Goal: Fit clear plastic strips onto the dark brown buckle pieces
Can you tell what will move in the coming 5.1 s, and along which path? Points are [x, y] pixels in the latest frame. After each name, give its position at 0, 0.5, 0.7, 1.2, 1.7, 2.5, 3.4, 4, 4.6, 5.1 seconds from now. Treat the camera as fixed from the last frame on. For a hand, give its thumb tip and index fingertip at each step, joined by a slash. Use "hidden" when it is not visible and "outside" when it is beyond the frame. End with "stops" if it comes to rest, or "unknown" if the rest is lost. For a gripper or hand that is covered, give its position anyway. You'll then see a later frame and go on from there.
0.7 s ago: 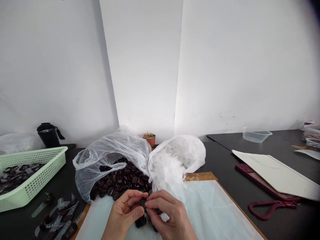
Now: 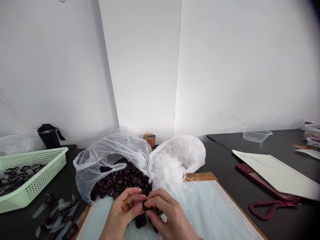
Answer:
dark brown buckle piece: [145, 206] [147, 212] [149, 211] [149, 211] [150, 212] [135, 200] hidden hidden hidden hidden
clear plastic strip: [143, 204] [144, 211] [143, 209] [141, 208] [147, 211] [141, 198] hidden hidden hidden hidden
dark brown buckle piece: hidden hidden hidden hidden hidden hidden hidden hidden [135, 212] [140, 205]
clear plastic strip: hidden hidden hidden hidden hidden [154, 192] [153, 203] [140, 219] [149, 198] [145, 205]
left hand: [144, 202]/[141, 192] [142, 204]/[141, 190] [139, 200]/[140, 194] [137, 200]/[136, 208] [147, 209]/[146, 212] [132, 189]/[130, 191] [141, 192]/[142, 188] [140, 198]/[139, 196] [135, 217]/[144, 207] [144, 202]/[138, 202]
right hand: [150, 211]/[144, 210] [150, 221]/[148, 211] [152, 217]/[151, 209] [155, 215]/[151, 210] [152, 216]/[152, 212] [156, 199]/[156, 191] [155, 197]/[153, 201] [142, 228]/[140, 225] [151, 204]/[149, 201] [145, 209]/[148, 210]

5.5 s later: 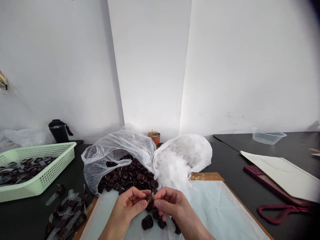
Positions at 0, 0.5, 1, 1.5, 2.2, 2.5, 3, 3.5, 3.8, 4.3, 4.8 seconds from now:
dark brown buckle piece: [149, 197] [146, 202] [144, 202] [149, 198] [148, 196] [147, 196] [150, 198] [150, 200] [151, 199] [152, 204] [153, 207]
clear plastic strip: [153, 197] [153, 202] [150, 204] [153, 200] [152, 197] [152, 197] [152, 199] [152, 202] [153, 199] hidden hidden
left hand: [148, 198]/[144, 199] [149, 208]/[146, 195] [148, 204]/[144, 197] [146, 196]/[147, 196] [146, 194]/[144, 196] [145, 193]/[143, 196] [148, 197]/[145, 201] [148, 199]/[146, 203] [149, 197]/[146, 201] [152, 200]/[150, 209] [153, 201]/[150, 210]
right hand: [154, 200]/[155, 201] [156, 205]/[154, 205] [154, 209]/[151, 207] [157, 203]/[153, 199] [157, 199]/[155, 198] [157, 201]/[155, 199] [156, 204]/[153, 201] [155, 205]/[154, 204] [155, 196]/[157, 201] [156, 208]/[155, 211] [158, 209]/[158, 214]

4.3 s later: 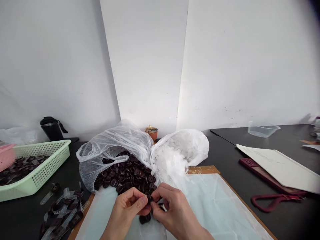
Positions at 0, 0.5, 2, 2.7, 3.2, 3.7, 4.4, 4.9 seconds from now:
dark brown buckle piece: [149, 199] [150, 202] [148, 197] [145, 193] [147, 193] [146, 194] [149, 197] [149, 197]
left hand: [149, 195]/[147, 204] [150, 196]/[147, 205] [148, 192]/[149, 192] [145, 190]/[141, 194] [146, 196]/[140, 197] [145, 197]/[139, 194] [147, 201]/[144, 196] [146, 201]/[145, 197]
right hand: [154, 203]/[152, 206] [155, 204]/[155, 209] [148, 199]/[148, 197] [153, 191]/[156, 196] [155, 196]/[154, 201] [151, 199]/[153, 200] [152, 192]/[158, 192] [152, 191]/[158, 190]

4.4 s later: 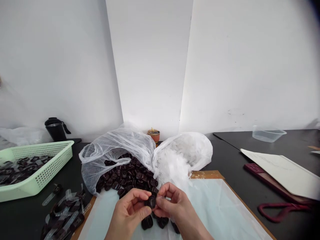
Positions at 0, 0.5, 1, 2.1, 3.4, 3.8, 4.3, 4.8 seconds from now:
left hand: [150, 206]/[147, 201] [149, 206]/[148, 201] [150, 207]/[149, 202] [148, 209]/[151, 201] [141, 202]/[148, 201] stops
right hand: [155, 197]/[161, 197] [155, 196]/[161, 195] [156, 197]/[162, 194] [153, 202]/[154, 199] [148, 203]/[154, 202] [151, 204]/[154, 202] [151, 209]/[152, 206] [153, 206]/[150, 203]

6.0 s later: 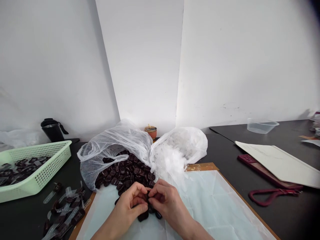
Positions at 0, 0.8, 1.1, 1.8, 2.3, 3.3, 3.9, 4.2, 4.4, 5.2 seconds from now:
dark brown buckle piece: [147, 197] [148, 193] [147, 192] [148, 194] [150, 197] [146, 191] [150, 194] stops
left hand: [147, 205]/[147, 198] [148, 189]/[144, 190] [145, 188]/[145, 184] [148, 192]/[150, 189] [150, 194]/[151, 191] [145, 188]/[147, 183] [150, 194]/[151, 187] stops
right hand: [153, 200]/[149, 202] [153, 191]/[150, 197] [151, 191]/[149, 197] [156, 188]/[153, 195] [154, 181]/[155, 182] [150, 190]/[154, 196] stops

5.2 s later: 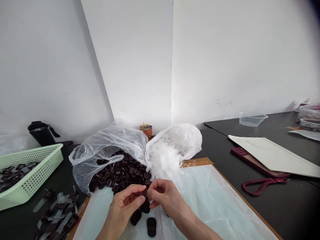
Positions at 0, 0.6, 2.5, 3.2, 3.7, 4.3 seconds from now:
dark brown buckle piece: [146, 193] [145, 200] hidden hidden hidden hidden
dark brown buckle piece: hidden hidden hidden [150, 206] [146, 200] [148, 195]
clear plastic strip: hidden hidden hidden [154, 206] [146, 197] [149, 193]
left hand: [146, 195]/[146, 189] [146, 196]/[143, 196] [95, 190]/[94, 186] [151, 203]/[157, 198] [147, 195]/[148, 196] [148, 196]/[148, 198]
right hand: [147, 191]/[149, 195] [150, 197]/[150, 200] [194, 193]/[179, 197] [155, 201]/[157, 202] [147, 189]/[151, 186] [150, 184]/[151, 178]

